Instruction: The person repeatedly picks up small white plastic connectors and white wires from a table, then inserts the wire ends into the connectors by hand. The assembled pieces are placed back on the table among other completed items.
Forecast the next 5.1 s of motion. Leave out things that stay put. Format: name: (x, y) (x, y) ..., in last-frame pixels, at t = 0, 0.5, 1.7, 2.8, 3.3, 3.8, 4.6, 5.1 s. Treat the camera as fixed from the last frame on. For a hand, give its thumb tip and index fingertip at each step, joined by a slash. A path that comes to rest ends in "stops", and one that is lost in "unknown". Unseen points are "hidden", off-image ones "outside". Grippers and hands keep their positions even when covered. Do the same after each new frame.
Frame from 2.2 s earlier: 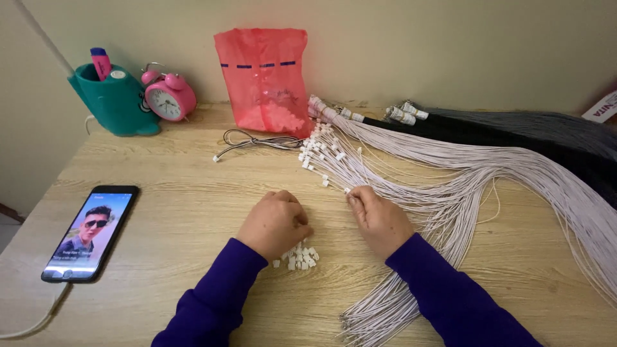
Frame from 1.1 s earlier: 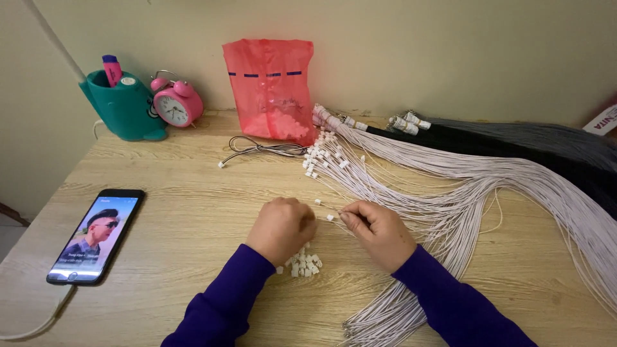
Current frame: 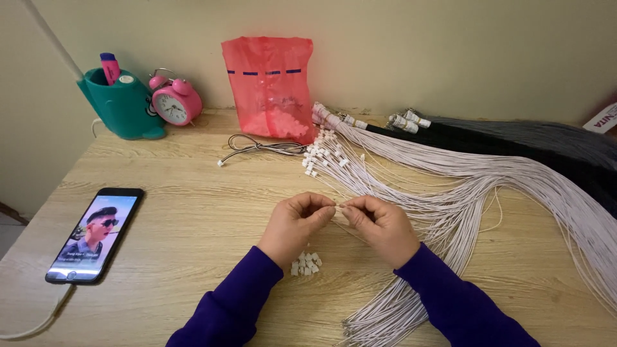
small white connector: (336, 206) (326, 202) (335, 208) (316, 207) hidden hidden (327, 211) (328, 214)
left hand: (334, 210)/(333, 205) (321, 197)/(329, 195) (332, 201)/(333, 212) (307, 208)/(306, 201) unknown

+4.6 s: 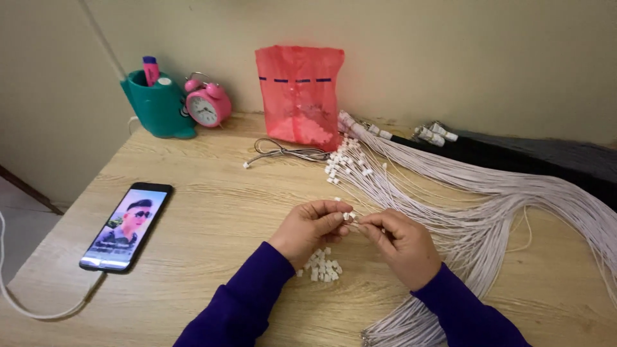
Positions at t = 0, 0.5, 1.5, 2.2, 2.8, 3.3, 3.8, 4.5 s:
thin white wire: (429, 243) (431, 246) (435, 248) (435, 240) (416, 248) hidden hidden hidden
few thin white wires: hidden hidden hidden hidden hidden (381, 240) (371, 235) (358, 228)
left hand: (341, 217)/(347, 210) (344, 220)/(349, 213) (348, 224)/(353, 216) (344, 220)/(352, 212) (333, 223)/(341, 212) (333, 194)/(339, 186) (351, 201)/(366, 190) (323, 240)/(323, 235)
right hand: (363, 228)/(360, 224) (365, 226)/(364, 231) (367, 227)/(369, 238) (366, 230)/(364, 217) (393, 316)/(396, 320) (394, 249)/(393, 251) (357, 238)/(354, 235) (361, 230)/(361, 239)

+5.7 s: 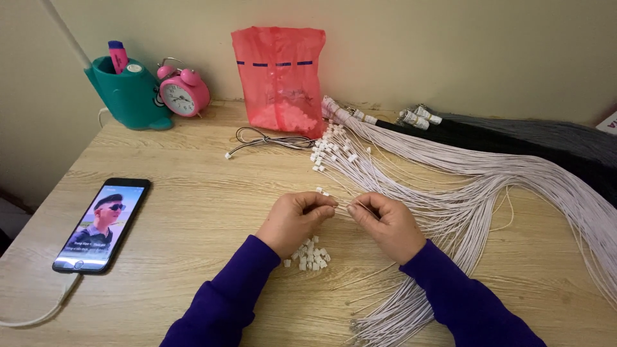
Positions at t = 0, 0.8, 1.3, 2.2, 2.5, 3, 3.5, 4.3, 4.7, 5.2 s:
small white connector: (335, 205) (332, 205) (333, 209) (335, 210) (337, 208) (340, 207) (343, 204) (318, 200) hidden hidden
few thin white wires: (364, 207) (365, 208) (365, 211) (366, 213) (369, 210) (367, 210) (366, 209) (344, 207) (345, 211) (354, 211)
left hand: (332, 209)/(335, 205) (334, 215)/(334, 202) (336, 218)/(336, 205) (337, 217)/(336, 205) (340, 221)/(338, 207) (338, 210)/(338, 201) (342, 206)/(341, 197) (326, 223)/(317, 215) (321, 238)/(316, 233) (335, 209)/(335, 206)
right hand: (351, 206)/(348, 207) (351, 212)/(349, 209) (350, 214)/(349, 216) (349, 215)/(352, 221) (352, 212)/(356, 217) (352, 212)/(349, 211) (352, 208)/(347, 210) (343, 214)/(342, 218) stops

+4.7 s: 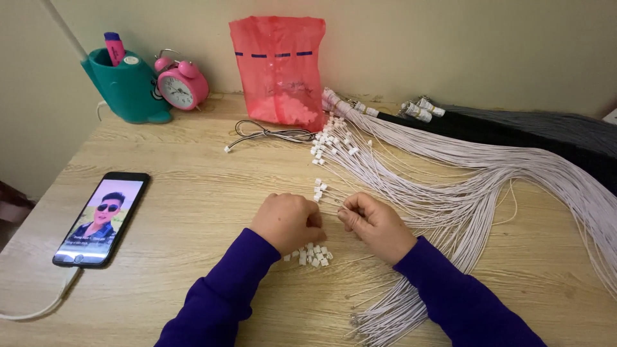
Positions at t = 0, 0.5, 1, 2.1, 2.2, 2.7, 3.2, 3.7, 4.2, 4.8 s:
small white connector: hidden (339, 204) (338, 194) (337, 198) (337, 198) (342, 197) (325, 192) (311, 206) (311, 207) hidden
few thin white wires: (345, 205) (354, 206) (358, 197) (364, 203) (364, 203) (365, 204) (347, 199) (337, 207) (340, 208) (358, 203)
left hand: (321, 232)/(316, 227) (335, 204)/(336, 200) (336, 197)/(337, 195) (333, 198)/(336, 191) (334, 200)/(337, 193) (339, 199)/(342, 193) (322, 194)/(325, 186) (296, 223)/(298, 213) (307, 225)/(308, 221) (342, 202)/(337, 196)
right hand: (342, 212)/(343, 215) (342, 211)/(343, 214) (352, 201)/(349, 203) (350, 204)/(349, 204) (348, 206)/(347, 204) (349, 205)/(349, 205) (344, 202)/(338, 200) (340, 208)/(335, 208) (342, 208)/(334, 208) (337, 205)/(338, 193)

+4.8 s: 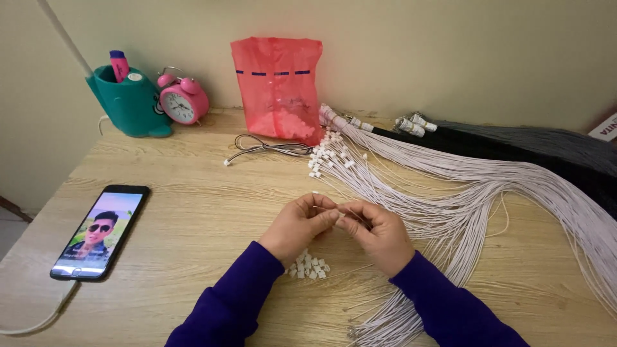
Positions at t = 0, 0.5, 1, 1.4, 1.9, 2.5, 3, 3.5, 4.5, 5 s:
small white connector: hidden hidden (328, 206) (330, 210) (330, 211) (331, 214) (333, 215) (338, 214) (310, 237) hidden
few thin white wires: (355, 216) (359, 213) (357, 214) (358, 216) (361, 216) (361, 218) (361, 218) (360, 221) (340, 238) (337, 200)
left hand: (339, 215)/(335, 209) (339, 216)/(338, 205) (326, 207)/(328, 200) (327, 210)/(331, 203) (327, 211)/(332, 205) (327, 211)/(332, 207) (329, 213)/(334, 209) (335, 211)/(339, 207) (280, 223)/(286, 216) (279, 239)/(284, 229)
right hand: (334, 217)/(336, 206) (340, 213)/(337, 210) (347, 212)/(343, 212) (347, 216)/(342, 216) (349, 216)/(348, 215) (350, 217)/(348, 216) (348, 218)/(347, 215) (346, 219)/(343, 220) (346, 254)/(352, 256) (334, 215)/(335, 211)

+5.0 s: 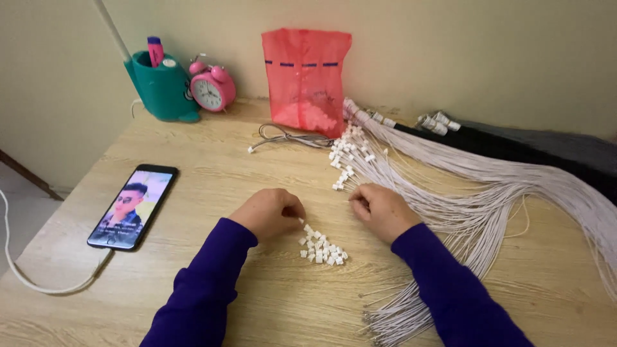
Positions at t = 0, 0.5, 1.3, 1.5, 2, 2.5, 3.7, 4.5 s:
small white connector: (302, 221) (332, 186) (337, 193) (338, 192) (340, 193) (343, 193) (330, 207) hidden
few thin white wires: (357, 192) (366, 185) (363, 197) (363, 198) (365, 199) (365, 201) (368, 217) (363, 197)
left hand: (298, 225)/(303, 217) (331, 191)/(335, 179) (333, 187)/(341, 191) (333, 187)/(340, 191) (337, 188)/(342, 191) (340, 188)/(345, 191) (307, 214)/(311, 207) (324, 190)/(329, 182)
right hand: (353, 206)/(354, 203) (366, 186)/(364, 186) (353, 195)/(353, 197) (353, 196)/(352, 198) (356, 196)/(356, 199) (353, 195)/(354, 199) (381, 239)/(379, 240) (367, 200)/(364, 201)

